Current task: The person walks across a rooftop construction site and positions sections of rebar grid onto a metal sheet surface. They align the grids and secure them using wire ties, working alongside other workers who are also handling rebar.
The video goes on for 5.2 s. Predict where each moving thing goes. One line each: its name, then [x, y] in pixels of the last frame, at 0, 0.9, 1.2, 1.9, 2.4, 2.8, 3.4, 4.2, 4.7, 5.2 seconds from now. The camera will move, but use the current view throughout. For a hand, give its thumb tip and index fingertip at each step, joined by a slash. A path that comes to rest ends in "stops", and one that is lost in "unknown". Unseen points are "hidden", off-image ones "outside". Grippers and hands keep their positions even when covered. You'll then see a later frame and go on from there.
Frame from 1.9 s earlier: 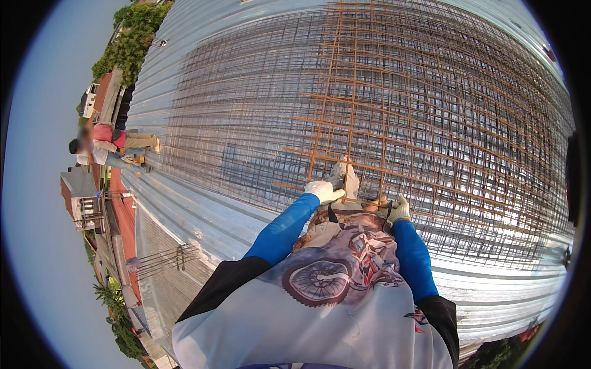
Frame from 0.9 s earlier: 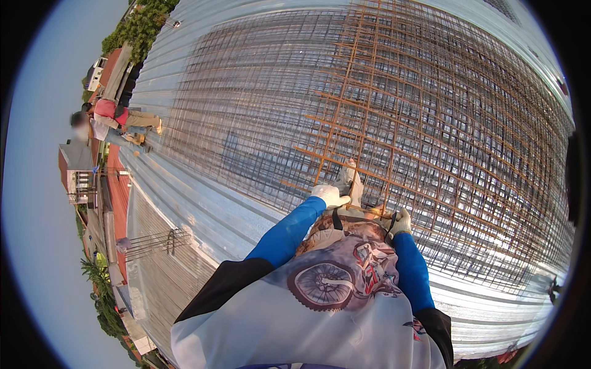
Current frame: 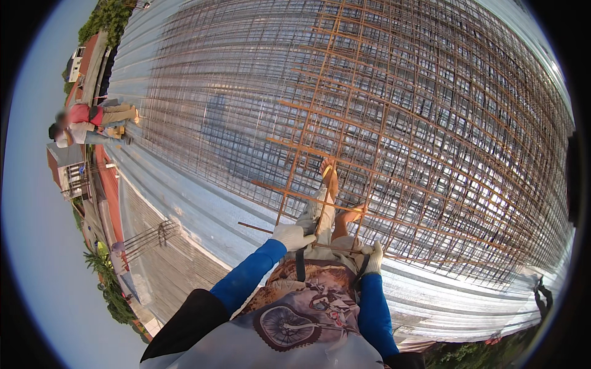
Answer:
rusty rebar mesh sheet: [411, 120] [470, 138] [480, 150] [477, 151] [479, 145] [462, 161] [461, 195] [498, 228] [513, 213] [536, 244]
left hand: [316, 238]/[297, 241] [313, 218]/[294, 213] [314, 212]/[295, 205] [311, 204]/[291, 199] [309, 232]/[291, 220] [306, 268]/[283, 257] [300, 295]/[276, 282] [327, 313]/[299, 306] [371, 293]/[340, 296] [425, 301]/[402, 305]
right hand: [378, 241]/[373, 251] [377, 219]/[369, 220] [376, 212]/[370, 213] [380, 216]/[372, 219] [380, 225]/[375, 223] [383, 247]/[377, 246] [397, 268]/[390, 276] [425, 279]/[417, 285] [438, 275]/[432, 277] [475, 293]/[470, 298]

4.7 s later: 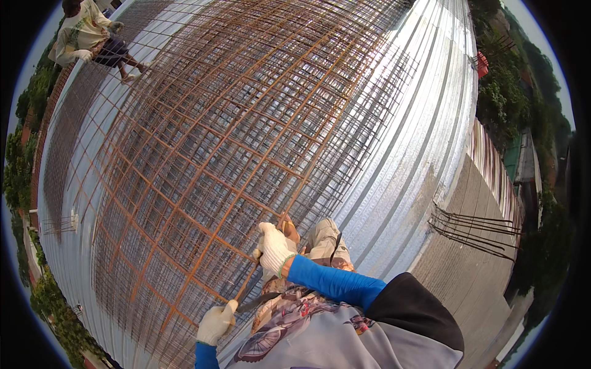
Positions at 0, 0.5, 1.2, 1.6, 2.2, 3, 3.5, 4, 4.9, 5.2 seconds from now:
rusty rebar mesh sheet: [208, 129] [248, 77] [251, 92] [267, 74] [322, 7] outside outside outside outside outside
left hand: [233, 301]/[231, 322] [248, 260]/[252, 281] [310, 149]/[306, 183] [348, 124]/[341, 146] [363, 62]/[358, 72] [350, 8]/[346, 14] outside outside outside outside
right hand: [261, 224]/[263, 230] [289, 177]/[295, 183] [328, 96]/[333, 100] [349, 74]/[357, 77] [356, 37]/[358, 41] [347, 1]/[345, 6] outside outside outside outside

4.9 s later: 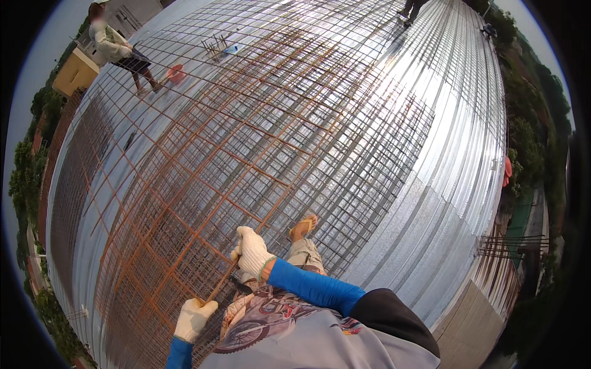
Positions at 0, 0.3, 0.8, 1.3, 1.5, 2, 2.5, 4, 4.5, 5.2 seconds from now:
rusty rebar mesh sheet: [212, 134] [244, 88] [249, 51] [253, 16] [258, 11] outside outside outside outside outside
left hand: [216, 307]/[208, 317] [238, 261]/[226, 274] [260, 174]/[249, 189] [269, 80]/[258, 96] [275, 60]/[267, 71] [276, 23]/[271, 27] outside/[274, 2] outside outside outside
right hand: [241, 231]/[243, 239] [266, 182]/[268, 190] [284, 117]/[286, 126] [290, 57]/[290, 60] [293, 47]/[293, 53] [293, 16]/[294, 17] outside outside outside outside

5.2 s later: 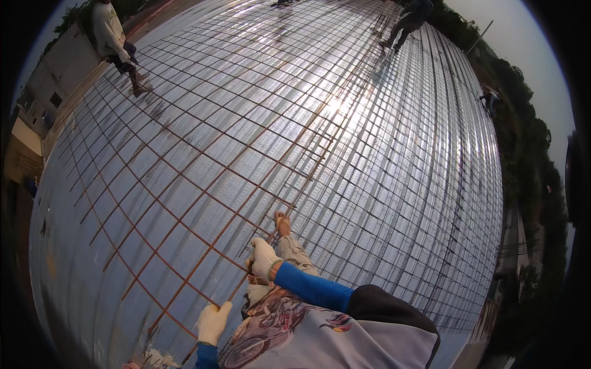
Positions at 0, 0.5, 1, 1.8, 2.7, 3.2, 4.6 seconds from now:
rusty rebar mesh sheet: [217, 138] [231, 114] [233, 96] [216, 88] [225, 75] [231, 72] [240, 71]
left hand: [229, 306]/[222, 320] [240, 291]/[233, 307] [243, 269]/[234, 286] [229, 244]/[221, 264] [244, 246]/[232, 268] [239, 233]/[230, 253] [257, 237]/[246, 257]
right hand: [253, 243]/[253, 251] [266, 222]/[266, 230] [266, 204]/[263, 209] [258, 182]/[254, 194] [269, 180]/[266, 189] [266, 170]/[268, 177] [281, 177]/[280, 182]

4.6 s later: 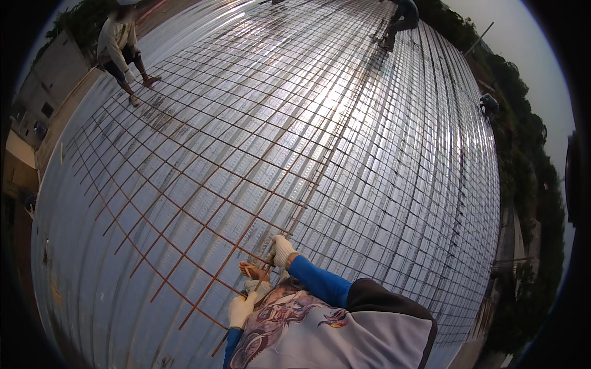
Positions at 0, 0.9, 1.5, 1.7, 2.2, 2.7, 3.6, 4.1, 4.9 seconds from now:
rusty rebar mesh sheet: [226, 148] [225, 151] [221, 149] [215, 151] [218, 151] [228, 153] [235, 240] [237, 241] [234, 220]
right hand: [273, 238]/[272, 242] [274, 238]/[274, 244] [273, 241]/[272, 241] [270, 245]/[269, 247] [264, 249]/[264, 253] [267, 256]/[271, 260] [295, 305]/[293, 298] [301, 312]/[301, 306] [297, 321]/[298, 319]

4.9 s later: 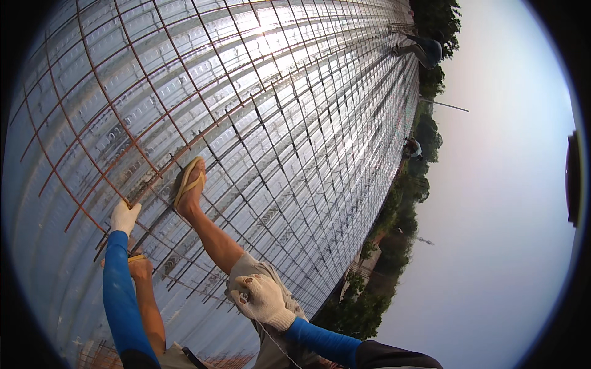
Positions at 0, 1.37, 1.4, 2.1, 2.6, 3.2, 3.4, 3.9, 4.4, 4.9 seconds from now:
rusty rebar mesh sheet: [157, 74] [163, 30] [166, 28] [170, 12] [168, 14] [172, 12] [170, 12] [176, 10] [176, 12] [183, 3]
left hand: [138, 205]/[130, 207] [137, 217]/[128, 220] [136, 217]/[127, 220] [136, 217]/[127, 219] [131, 219]/[125, 219] [132, 222]/[125, 225] [133, 222]/[124, 225] [135, 222]/[126, 225] [140, 223]/[132, 225] [140, 231]/[131, 233]
right hand: [236, 291]/[240, 289] [216, 272]/[228, 255] [216, 271]/[229, 254] [220, 273]/[225, 246] [212, 260]/[219, 241] [212, 257]/[216, 245] [212, 260]/[216, 249] [211, 263]/[218, 249] [210, 259]/[216, 248] [210, 252]/[213, 240]

